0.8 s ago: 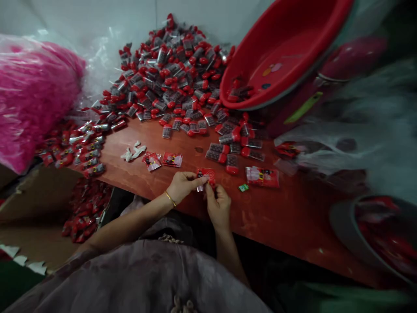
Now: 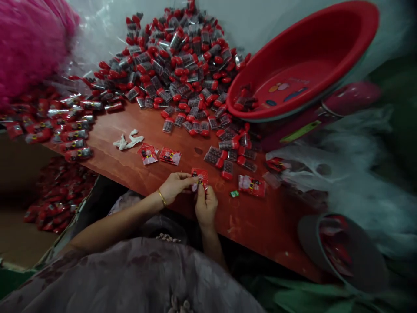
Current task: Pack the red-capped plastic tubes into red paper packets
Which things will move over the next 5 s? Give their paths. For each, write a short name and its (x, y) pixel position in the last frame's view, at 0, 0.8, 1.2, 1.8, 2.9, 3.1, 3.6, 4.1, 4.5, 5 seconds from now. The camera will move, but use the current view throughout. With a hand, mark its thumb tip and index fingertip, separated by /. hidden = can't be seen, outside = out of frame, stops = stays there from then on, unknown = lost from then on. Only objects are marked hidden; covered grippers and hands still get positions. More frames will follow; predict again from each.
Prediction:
red printed packet: (199, 178) (198, 180) (191, 179) (160, 154) (165, 151) (166, 152) (166, 153) (168, 156) (169, 158) (167, 152)
red-capped plastic tube: (214, 157) (214, 157) (214, 157) (199, 162) (198, 161) (197, 163) (195, 169) (183, 175) (182, 174) (180, 170)
left hand: (203, 178)/(197, 183) (199, 177)/(198, 185) (192, 179)/(189, 183) (157, 151)/(156, 156) (162, 144)/(160, 151) (161, 146)/(159, 151) (162, 148)/(160, 152) (166, 149)/(160, 158) (166, 150)/(161, 158) (171, 158)/(171, 160)
right hand: (201, 187)/(197, 193) (202, 187)/(199, 197) (193, 187)/(191, 194) (192, 161)/(198, 154) (195, 164)/(200, 162) (196, 169)/(198, 162) (192, 172)/(196, 163) (183, 181)/(183, 168) (182, 179)/(182, 167) (178, 175)/(180, 163)

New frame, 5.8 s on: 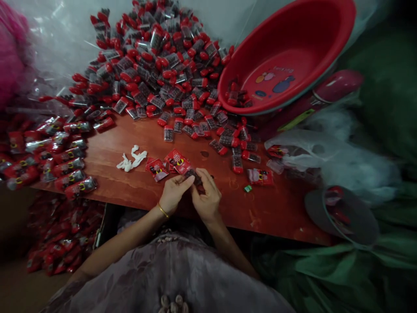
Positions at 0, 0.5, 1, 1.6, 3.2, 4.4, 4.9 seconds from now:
red printed packet: (180, 165) (175, 164) (174, 163) (197, 173) hidden hidden hidden
left hand: (193, 176)/(192, 181) (187, 166)/(189, 167) (183, 165)/(186, 172) (195, 181)/(195, 178) unknown
right hand: (194, 182)/(194, 169) (187, 184)/(188, 173) (185, 183)/(187, 171) (191, 181)/(194, 166) (205, 176)/(205, 171) (228, 167)/(233, 160) (185, 162)/(183, 155)

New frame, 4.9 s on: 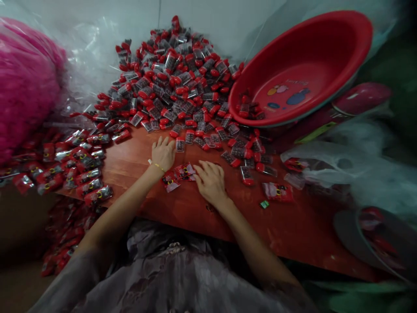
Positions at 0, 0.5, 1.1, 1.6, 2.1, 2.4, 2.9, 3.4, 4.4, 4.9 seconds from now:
red printed packet: (186, 172) (193, 178) (192, 181) (193, 186) (198, 182) (206, 180) (205, 180) (215, 180) (201, 185) (204, 193)
red-capped plastic tube: (247, 176) (247, 176) (247, 176) (247, 176) (247, 176) (247, 176) (247, 176) (242, 178) (232, 184) (220, 203)
red-capped plastic tube: (180, 144) (187, 151) (184, 154) stops
left hand: (175, 150)/(175, 144) (185, 158)/(189, 154) (188, 177)/(184, 171) (196, 178)/(186, 186) (202, 179)/(190, 186) (201, 180)/(192, 176) (206, 177)/(202, 168) (207, 170)/(202, 171) (197, 175)/(194, 178) (200, 179)/(199, 180)
right hand: (197, 175)/(195, 167) (194, 179)/(189, 175) (195, 180)/(191, 176) (200, 178)/(200, 172) (204, 177)/(201, 177) (212, 174)/(211, 182) (227, 169)/(220, 176) (238, 174)/(229, 170) (228, 188)/(231, 179) (217, 208)/(218, 193)

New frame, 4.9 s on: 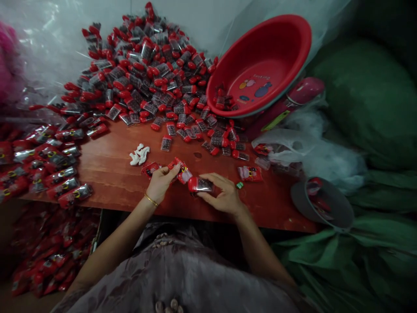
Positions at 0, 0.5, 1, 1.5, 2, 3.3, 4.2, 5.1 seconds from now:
red printed packet: (182, 172) (182, 173) (180, 170) (179, 166) (176, 162) (178, 166) hidden hidden
red-capped plastic tube: (201, 185) (199, 187) (197, 182) (193, 179) (190, 175) (189, 173) hidden hidden
red printed packet: hidden hidden hidden hidden hidden (170, 159) (170, 159) (171, 170)
left hand: (182, 165)/(182, 168) (180, 164)/(181, 171) (189, 174)/(188, 177) (190, 173)/(189, 173) (188, 172)/(189, 170) (188, 169)/(188, 174) (73, 166)/(88, 163) (169, 180)/(164, 167)
right hand: (199, 191)/(198, 177) (197, 192)/(197, 179) (194, 188)/(195, 175) (190, 179)/(190, 167) (186, 178)/(188, 165) (190, 176)/(191, 170) (160, 148)/(159, 142) (176, 175)/(174, 173)

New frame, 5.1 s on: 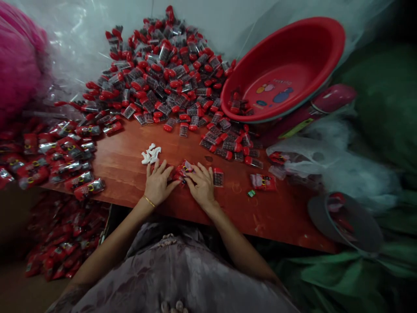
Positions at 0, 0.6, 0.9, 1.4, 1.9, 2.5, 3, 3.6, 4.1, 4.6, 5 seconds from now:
red-capped plastic tube: (218, 177) (218, 177) (218, 177) (220, 177) (218, 194) (208, 189) (206, 186) (205, 181) stops
red printed packet: (183, 172) (192, 177) (195, 171) (202, 172) (201, 182) (196, 177) (200, 166) (197, 164) (201, 165) (199, 165) (205, 166)
left hand: (179, 181)/(175, 168) (190, 182)/(189, 182) (192, 177)/(191, 176) (194, 169)/(188, 173) (197, 175)/(194, 178) (200, 179)/(192, 173) (202, 178)/(198, 179) (199, 175)/(199, 182) (201, 175)/(202, 183) (203, 174)/(202, 186) (205, 174)/(201, 187)
right hand: (186, 177)/(184, 175) (194, 177)/(198, 188) (197, 175)/(194, 186) (217, 178)/(222, 177) (219, 198)/(218, 196) (206, 193)/(205, 190) unknown

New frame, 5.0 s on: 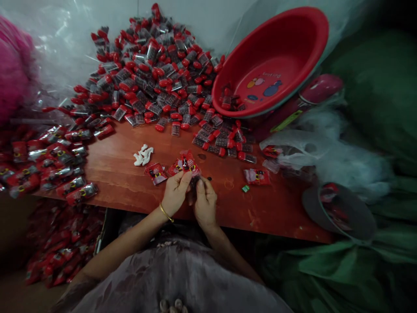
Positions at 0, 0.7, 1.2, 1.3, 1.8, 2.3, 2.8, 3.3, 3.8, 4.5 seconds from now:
red-capped plastic tube: (195, 179) (202, 183) (205, 188) (204, 188) (205, 188) (202, 186) (201, 184) (206, 185) (206, 185) (201, 180)
red printed packet: (189, 165) (202, 181) (205, 186) (205, 186) (205, 187) (202, 185) (201, 183) (205, 183) (206, 183) (201, 179)
left hand: (194, 173)/(191, 186) (201, 191)/(202, 181) (198, 192)/(200, 185) (198, 192)/(200, 184) (201, 195)/(204, 182) (201, 191)/(203, 181) (197, 189)/(201, 184) (199, 190)/(200, 182) (199, 193)/(201, 179) (200, 188)/(200, 181)
right hand: (199, 181)/(192, 179) (203, 188)/(199, 181) (200, 195)/(200, 184) (197, 196)/(198, 183) (198, 192)/(198, 188) (209, 188)/(206, 189) (209, 189)/(205, 191) (201, 190)/(201, 180) (196, 190)/(197, 188) (207, 186)/(204, 187)

